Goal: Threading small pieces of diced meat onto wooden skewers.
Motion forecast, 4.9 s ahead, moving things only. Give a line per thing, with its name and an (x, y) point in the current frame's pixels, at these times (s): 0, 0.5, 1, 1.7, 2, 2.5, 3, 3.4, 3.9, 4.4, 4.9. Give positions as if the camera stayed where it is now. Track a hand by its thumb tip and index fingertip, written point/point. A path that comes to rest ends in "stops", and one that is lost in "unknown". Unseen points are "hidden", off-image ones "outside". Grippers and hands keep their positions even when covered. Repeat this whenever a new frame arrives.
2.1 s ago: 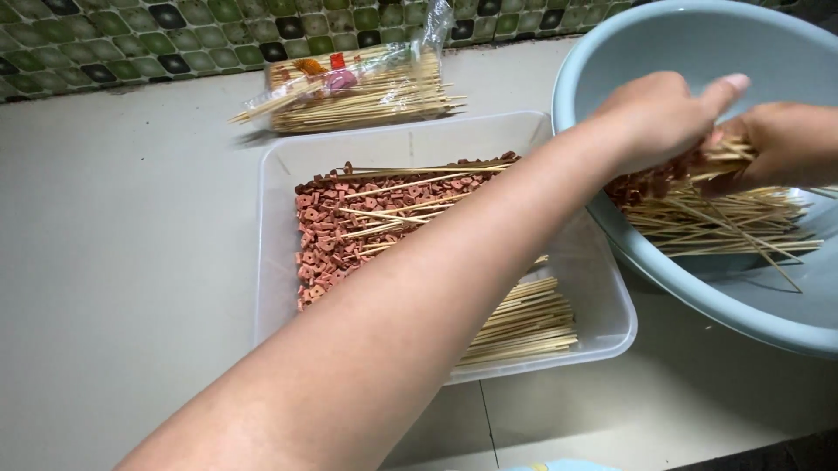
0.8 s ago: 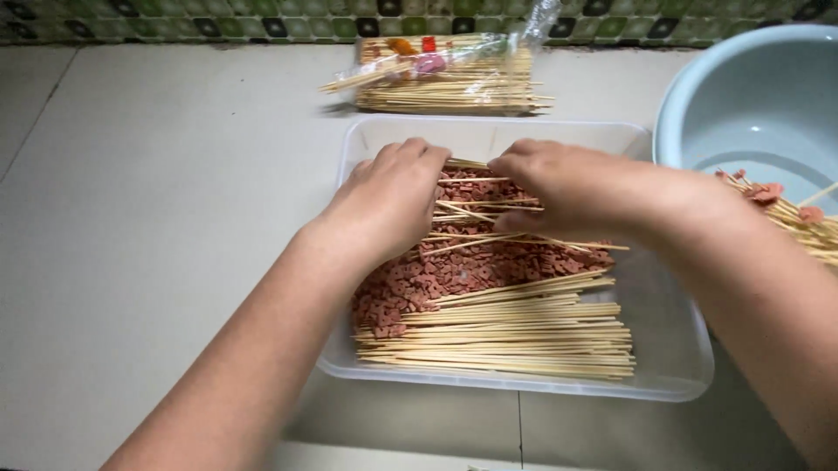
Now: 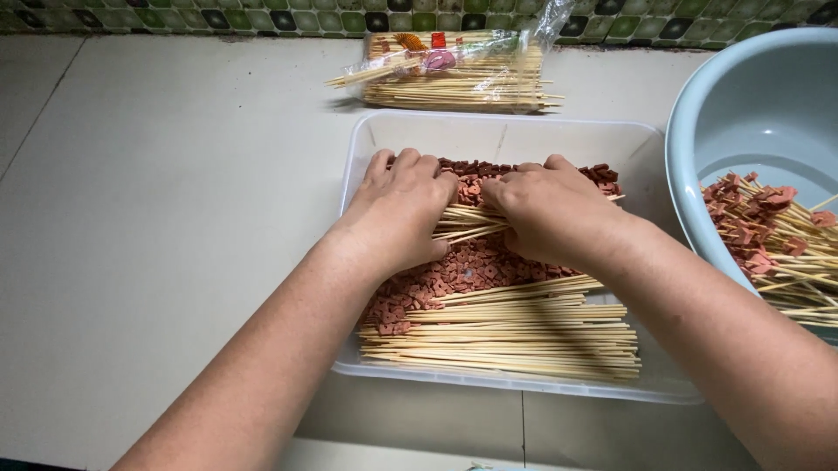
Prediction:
bundle of meat-tipped skewers: (474, 221) (486, 187) (485, 167) (557, 157) (710, 135) outside outside (799, 201) hidden hidden hidden
left hand: (436, 252)/(440, 195) (443, 207)/(435, 193) (265, 16)/(397, 54) (453, 53)/(512, 84) (677, 90)/(673, 100) (827, 162)/(794, 105) outside/(803, 150) (530, 262)/(514, 262) (441, 288)/(449, 270) (436, 273)/(447, 260) (390, 145)/(396, 146)
right hand: (515, 242)/(497, 199) (504, 213)/(537, 223) (471, 202)/(513, 221) (538, 198)/(577, 204) (689, 213)/(708, 181) (832, 170)/(822, 147) (813, 191)/(794, 165) (628, 270)/(604, 260) (512, 338)/(517, 333) (493, 331)/(499, 325) (507, 205)/(485, 185)

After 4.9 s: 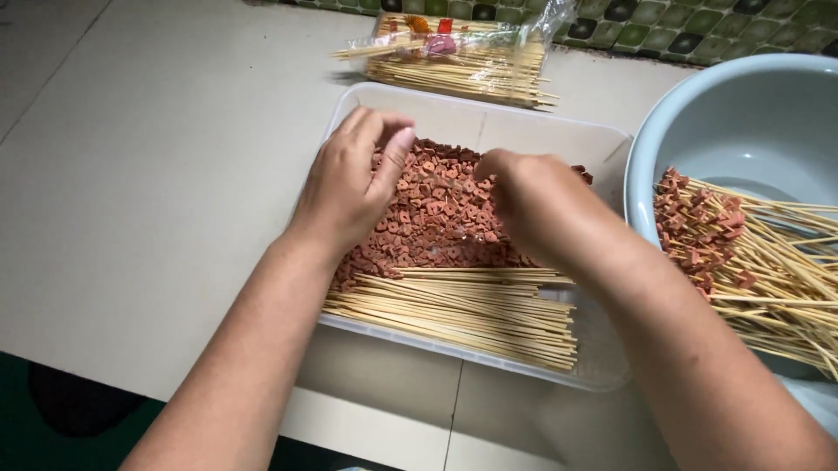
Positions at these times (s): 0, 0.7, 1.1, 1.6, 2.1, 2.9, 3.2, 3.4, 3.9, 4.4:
wooden skewer: hidden (474, 162) (472, 176) (475, 179) (478, 180) (472, 171) (475, 163) (473, 164) (474, 163) (481, 170)
small piece of diced meat: hidden hidden hidden hidden hidden (422, 133) (411, 119) (407, 114) (404, 109) (411, 119)
left hand: (401, 131)/(407, 134) (456, 243)/(454, 202) (432, 226)/(439, 186) (428, 228)/(430, 200) (434, 229)/(434, 223) (415, 131)/(425, 129) (402, 124)/(415, 119) (399, 118)/(409, 112) (398, 115)/(405, 107) (407, 122)/(412, 115)
right hand: (504, 201)/(486, 180) (484, 167)/(488, 183) (479, 179)/(484, 190) (480, 183)/(485, 191) (484, 184)/(486, 192) (482, 176)/(443, 140) (487, 174)/(447, 133) (488, 171)/(449, 133) (489, 171)/(451, 132) (493, 177)/(458, 141)

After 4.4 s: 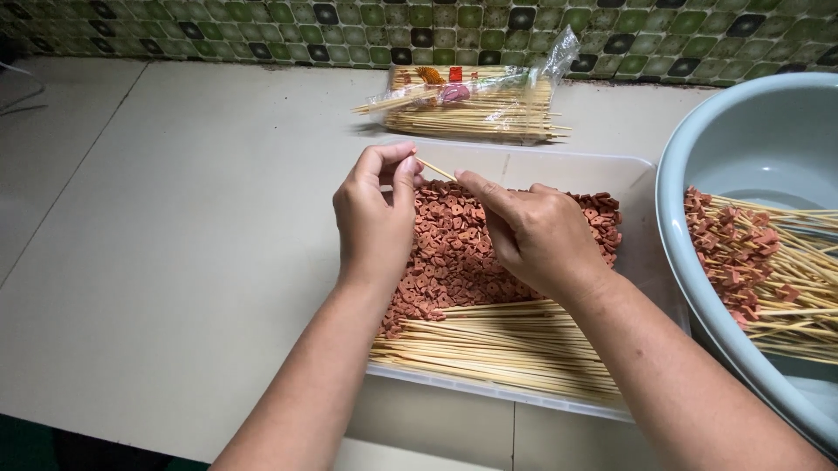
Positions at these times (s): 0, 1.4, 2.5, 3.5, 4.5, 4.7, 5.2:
wooden skewer: (484, 198) (509, 201) stops
left hand: (409, 158)/(412, 150) (410, 174)/(419, 162) (449, 273)/(451, 253) (452, 239)/(459, 232) (407, 168)/(405, 168) (415, 169)/(411, 168) (408, 162)/(407, 165)
right hand: (498, 203)/(460, 171) (498, 197)/(467, 183) (480, 239)/(483, 245) (465, 359)/(482, 342) (486, 202)/(460, 183) (486, 204)/(459, 181) (491, 200)/(463, 179)

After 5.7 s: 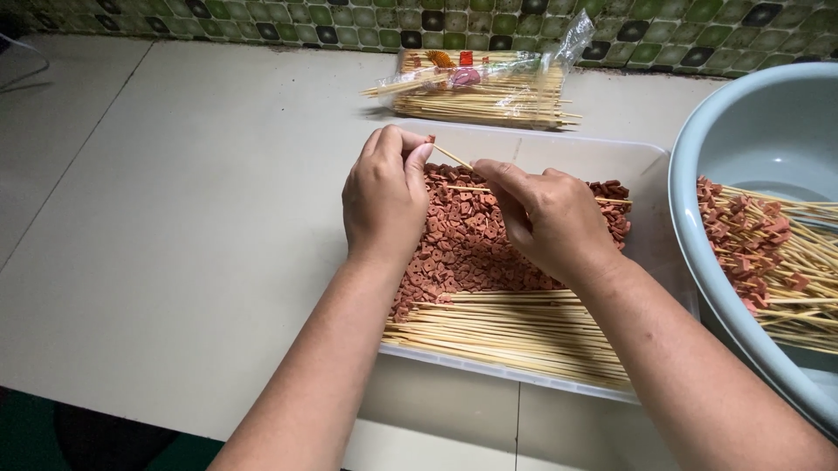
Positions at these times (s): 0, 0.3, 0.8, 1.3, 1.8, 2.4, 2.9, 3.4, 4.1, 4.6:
wooden skewer: (495, 182) (497, 185) (505, 192) (514, 194) (531, 190) (539, 187) (543, 194) (542, 186) (511, 189) (511, 189)
small piece of diced meat: (431, 139) (434, 143) (440, 149) (446, 154) (452, 159) (447, 169) (453, 176) hidden hidden hidden
left hand: (423, 146)/(418, 154) (428, 144)/(426, 146) (441, 170)/(443, 142) (442, 158)/(445, 150) (453, 165)/(453, 154) (452, 179)/(450, 164) (451, 185)/(454, 164) (453, 176)/(447, 143) (436, 243)/(462, 233) (447, 230)/(453, 231)
right hand: (506, 185)/(477, 164) (505, 188)/(476, 165) (501, 191)/(480, 175) (494, 192)/(487, 182) (504, 183)/(494, 181) (513, 183)/(511, 189) (528, 184)/(518, 196) (539, 173)/(516, 176) (500, 279)/(507, 281) (500, 308)/(492, 302)

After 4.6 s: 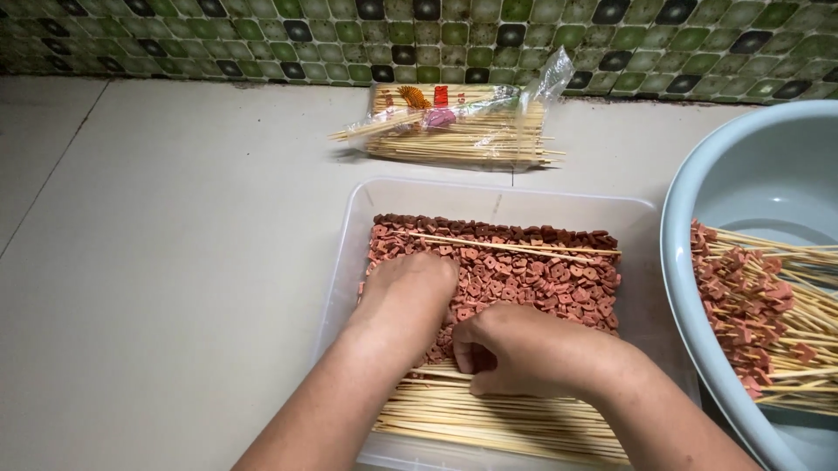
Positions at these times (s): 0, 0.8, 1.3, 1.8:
wooden skewer: (491, 378) (509, 349) (525, 322) (530, 322)
left hand: (427, 298)/(434, 297) (444, 292)/(432, 302) (447, 305)/(449, 285) (446, 297)/(447, 294)
right hand: (487, 390)/(478, 382) (470, 352)/(472, 350) (479, 330)/(466, 310) (482, 329)/(474, 313)

